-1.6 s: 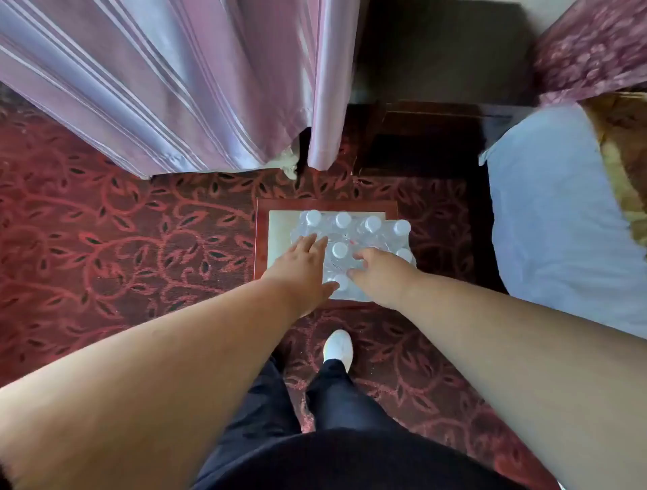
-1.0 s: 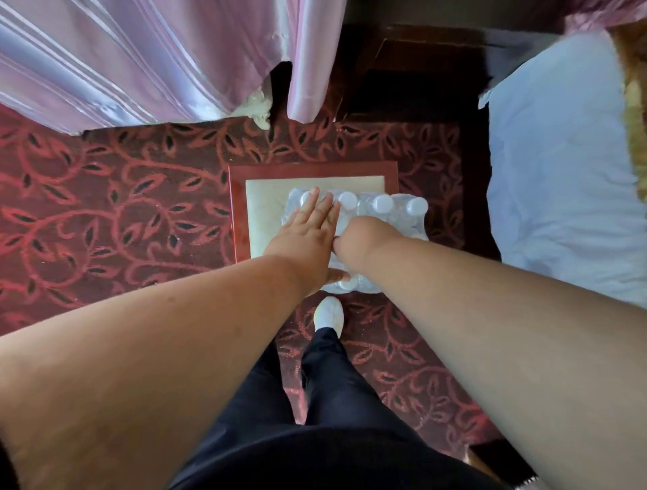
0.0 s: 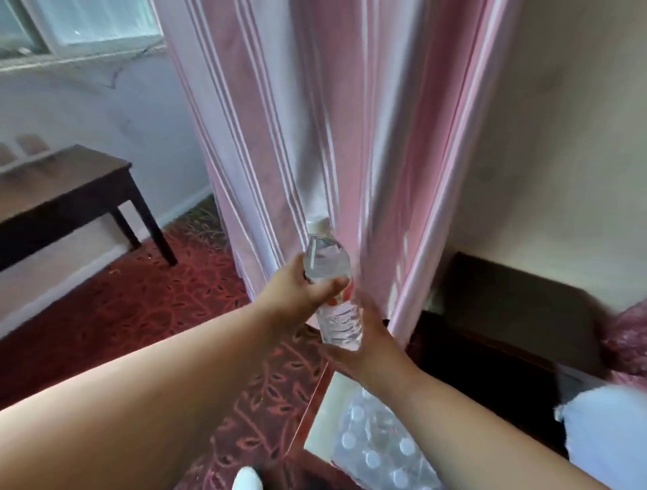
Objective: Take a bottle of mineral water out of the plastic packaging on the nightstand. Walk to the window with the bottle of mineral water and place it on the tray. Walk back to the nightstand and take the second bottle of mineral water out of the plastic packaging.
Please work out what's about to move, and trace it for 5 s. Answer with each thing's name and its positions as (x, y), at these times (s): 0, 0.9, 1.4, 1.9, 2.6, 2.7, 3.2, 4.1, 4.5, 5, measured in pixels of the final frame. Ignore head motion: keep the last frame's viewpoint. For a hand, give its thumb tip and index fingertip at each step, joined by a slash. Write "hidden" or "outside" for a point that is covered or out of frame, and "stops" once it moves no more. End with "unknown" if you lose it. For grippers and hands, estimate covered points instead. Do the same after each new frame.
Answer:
clear water bottle with white cap and red label: (333, 286) outside hidden outside outside outside outside hidden hidden hidden
left hand: (347, 282)/(330, 268) outside outside outside outside outside outside outside outside outside/(130, 474)
right hand: (314, 341)/(342, 286) outside outside outside outside outside outside outside outside outside

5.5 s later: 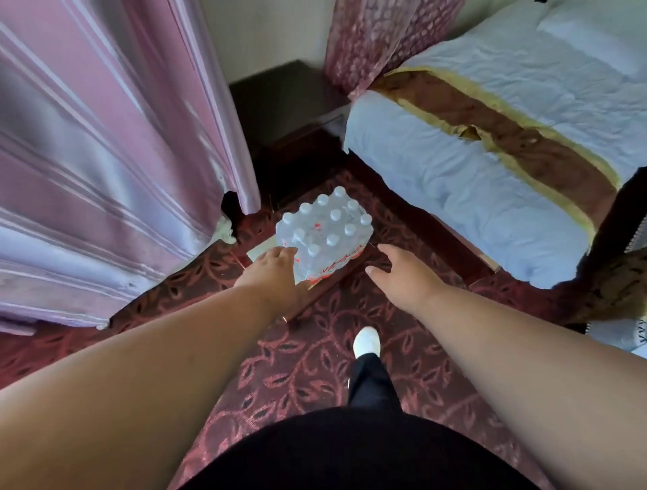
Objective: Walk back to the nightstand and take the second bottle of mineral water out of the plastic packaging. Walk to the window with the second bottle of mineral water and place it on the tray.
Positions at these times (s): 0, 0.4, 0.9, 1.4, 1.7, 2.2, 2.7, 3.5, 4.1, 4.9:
clear water bottle with white cap and red label: (335, 220) (335, 220) (332, 213) (330, 204) (328, 198) (331, 71) outside hidden hidden hidden
left hand: (311, 278)/(291, 242) (333, 240)/(316, 210) (337, 238)/(311, 205) (337, 236)/(310, 205) (338, 225)/(313, 197) (343, 74)/(309, 44) outside unknown
right hand: (367, 267)/(374, 249) (349, 215)/(346, 208) (337, 225)/(342, 225) (337, 229)/(334, 224) (332, 199)/(330, 198) (337, 69)/(323, 65) (171, 137)/(142, 28) unknown

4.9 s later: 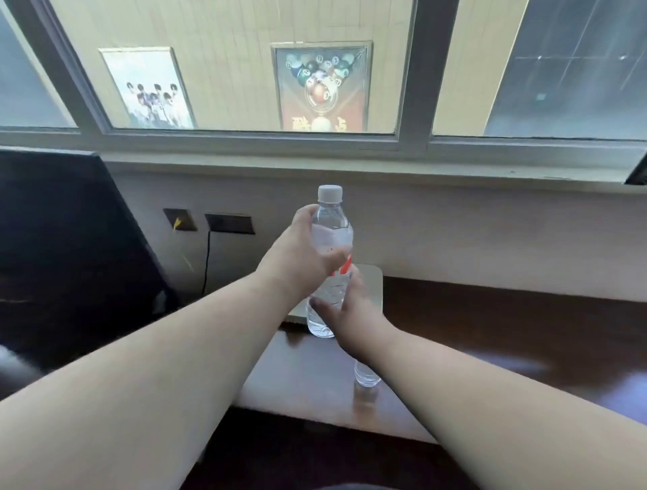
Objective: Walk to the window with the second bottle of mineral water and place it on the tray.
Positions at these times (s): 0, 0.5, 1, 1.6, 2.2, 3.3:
clear water bottle with white cap and red label: (367, 372) (367, 372) (367, 372) (367, 372) (367, 372) (356, 238)
clear water bottle with white cap and red label: (329, 263) (338, 209) (336, 232) (336, 232) (331, 241) hidden
left hand: (348, 246)/(322, 206) (351, 216)/(345, 193) (338, 238)/(332, 232) (330, 249)/(325, 226) (352, 351)/(364, 304) (350, 219)/(359, 208)
right hand: (315, 297)/(342, 259) (337, 242)/(348, 226) (330, 264)/(339, 252) (336, 263)/(341, 253) (395, 377)/(396, 341) (346, 256)/(352, 249)

